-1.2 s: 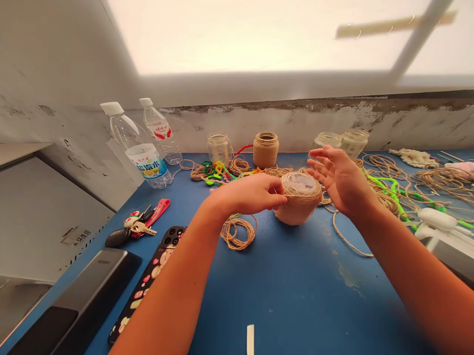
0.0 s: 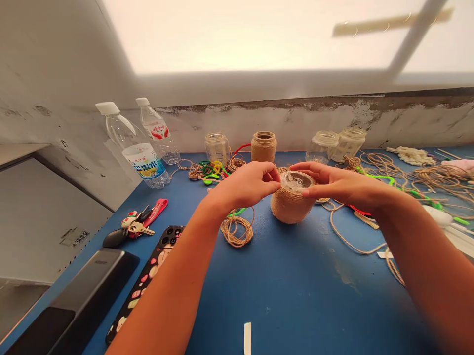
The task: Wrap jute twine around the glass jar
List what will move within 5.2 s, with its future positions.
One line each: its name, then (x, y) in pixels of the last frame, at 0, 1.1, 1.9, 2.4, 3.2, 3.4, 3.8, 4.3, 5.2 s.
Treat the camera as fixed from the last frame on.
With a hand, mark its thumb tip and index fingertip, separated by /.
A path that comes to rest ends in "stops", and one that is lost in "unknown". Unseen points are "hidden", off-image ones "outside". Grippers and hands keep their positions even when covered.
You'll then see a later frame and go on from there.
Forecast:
left hand: (281, 186)/(278, 188) (299, 193)/(292, 165) (287, 198)/(283, 196) (289, 194)/(287, 200) (285, 191)/(286, 197) (286, 190)/(287, 196) (286, 190)/(289, 197) (289, 191)/(289, 197) (290, 191)/(291, 198)
right hand: (300, 193)/(287, 172) (307, 195)/(299, 163) (317, 190)/(303, 168) (312, 195)/(297, 169) (312, 195)/(298, 165) (312, 193)/(299, 165) (313, 192)/(299, 165) (314, 192)/(297, 166) (305, 192)/(291, 168)

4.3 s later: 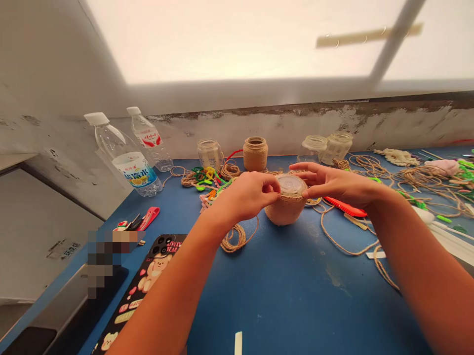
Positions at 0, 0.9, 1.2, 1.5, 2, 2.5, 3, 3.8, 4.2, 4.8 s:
right hand: (301, 196)/(286, 170) (292, 196)/(280, 172) (290, 197)/(280, 174) (288, 196)/(278, 173) (281, 195)/(277, 172) (281, 197)/(278, 171) (285, 202)/(277, 180) (289, 201)/(279, 163) (292, 201)/(278, 167) (284, 200)/(272, 171)

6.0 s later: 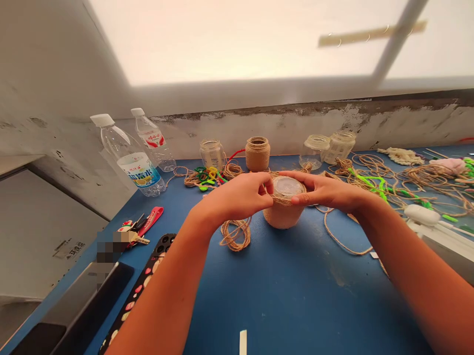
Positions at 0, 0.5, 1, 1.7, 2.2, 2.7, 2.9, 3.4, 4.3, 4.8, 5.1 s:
coil of jute twine: (236, 234) (226, 237) stops
left hand: (269, 201)/(271, 200) (275, 195)/(262, 200) (276, 197)/(265, 201) (285, 198)/(268, 207) (286, 199)/(269, 206) (273, 197)/(258, 200) (273, 196)/(258, 199) (275, 195)/(257, 199) (275, 195)/(267, 195) (281, 196)/(271, 195) (288, 197)/(276, 199)
right hand: (288, 201)/(272, 176) (288, 201)/(273, 175) (287, 201)/(284, 164) (288, 200)/(281, 166) (282, 201)/(277, 169) (282, 200)/(275, 170) (282, 200)/(275, 171) (282, 199)/(275, 172) (283, 199)/(279, 174) (291, 197)/(281, 168) (286, 197)/(276, 168)

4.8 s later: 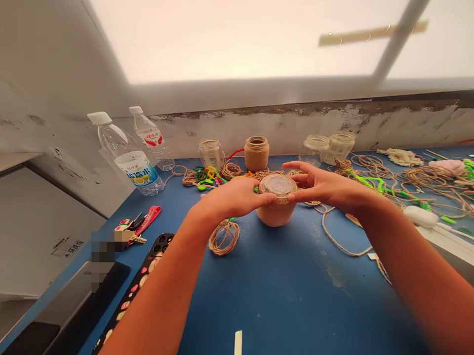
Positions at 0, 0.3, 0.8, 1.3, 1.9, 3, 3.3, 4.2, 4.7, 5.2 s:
coil of jute twine: (224, 238) (225, 238) (225, 240) (222, 240) (221, 238) (211, 230) (216, 231) stops
left hand: (279, 196)/(269, 195) (285, 197)/(273, 198) (283, 199)/(264, 203) (278, 202)/(266, 196) (272, 201)/(267, 192) (262, 197)/(241, 201) (266, 197)/(249, 204) (269, 205)/(251, 210) (268, 206)/(256, 212) (262, 197)/(249, 205)
right hand: (288, 197)/(279, 167) (284, 197)/(274, 168) (280, 199)/(271, 170) (281, 199)/(272, 171) (283, 198)/(274, 168) (277, 198)/(272, 168) (283, 198)/(275, 167) (276, 198)/(271, 170) (277, 203)/(268, 170) (276, 200)/(272, 169)

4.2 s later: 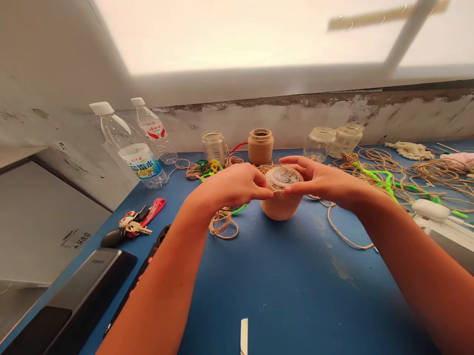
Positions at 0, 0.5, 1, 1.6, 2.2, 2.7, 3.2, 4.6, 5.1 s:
left hand: (275, 197)/(257, 202) (274, 197)/(261, 204) (268, 188)/(254, 197) (272, 191)/(254, 196) (277, 193)/(259, 201) (276, 195)/(258, 201) (265, 187)/(254, 194) (272, 192)/(255, 200) (269, 191)/(254, 196)
right hand: (282, 190)/(276, 162) (283, 194)/(273, 162) (282, 192)/(277, 162) (289, 194)/(277, 162) (295, 193)/(281, 159) (289, 192)/(277, 161) stops

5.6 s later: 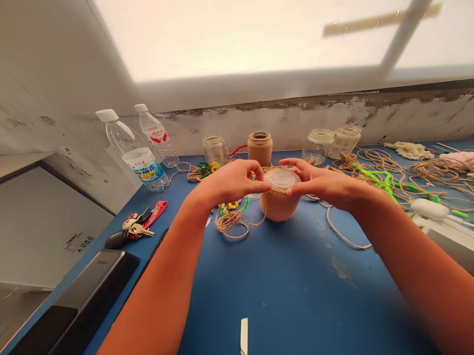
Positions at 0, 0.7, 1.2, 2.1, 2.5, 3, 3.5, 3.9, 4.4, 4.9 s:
left hand: (274, 187)/(261, 185) (287, 188)/(256, 184) (286, 190)/(254, 190) stops
right hand: (286, 192)/(275, 164) (285, 192)/(276, 164) (284, 192)/(276, 162) (285, 192)/(276, 162) (284, 192)/(276, 162) (284, 192)/(278, 162) (287, 191)/(281, 158) stops

